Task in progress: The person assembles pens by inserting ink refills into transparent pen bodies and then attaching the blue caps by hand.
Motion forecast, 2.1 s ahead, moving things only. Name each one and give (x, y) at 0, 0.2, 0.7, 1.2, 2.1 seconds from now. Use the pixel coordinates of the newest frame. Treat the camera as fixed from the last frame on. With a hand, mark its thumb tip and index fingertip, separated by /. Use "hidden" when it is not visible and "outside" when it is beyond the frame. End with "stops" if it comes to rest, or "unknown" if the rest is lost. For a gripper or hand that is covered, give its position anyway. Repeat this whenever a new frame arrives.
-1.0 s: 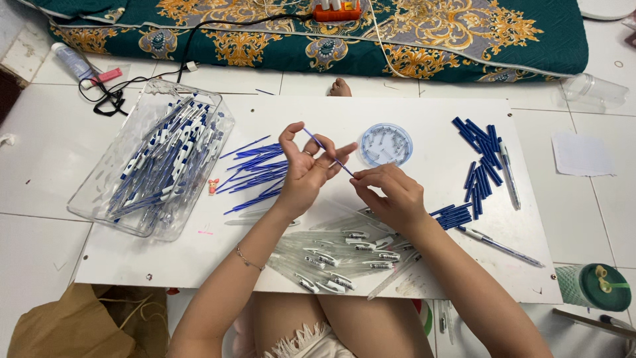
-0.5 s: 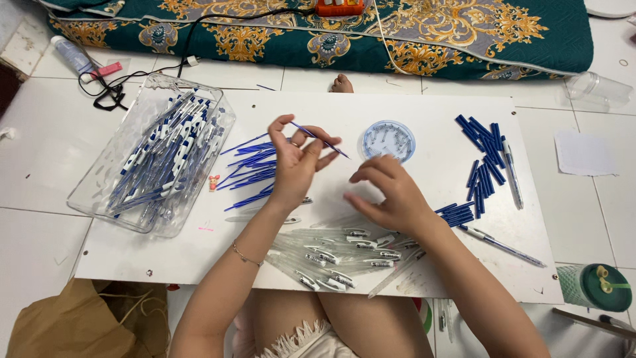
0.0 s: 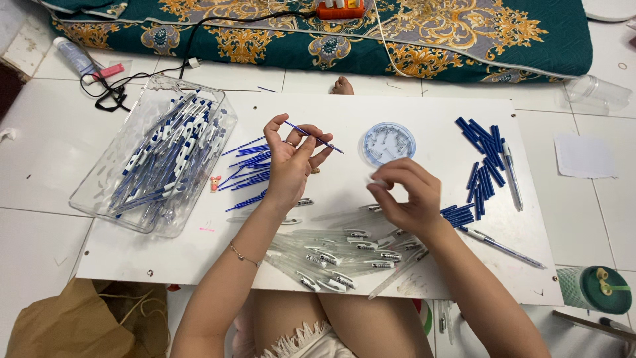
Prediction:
blue ink refill: (314, 137) (314, 137) (316, 141) (322, 145) (321, 163)
transparent pen body with white clip: (383, 186) (374, 184) (364, 185) (338, 186) (322, 158)
left hand: (311, 138)/(287, 117) (308, 137)/(285, 118) (311, 141)/(291, 122) (323, 147)/(312, 112) (320, 141)/(336, 123)
right hand: (368, 181)/(370, 176) (372, 192)/(379, 194) (363, 196)/(372, 198) (347, 210)/(349, 217) (442, 220)/(438, 214)

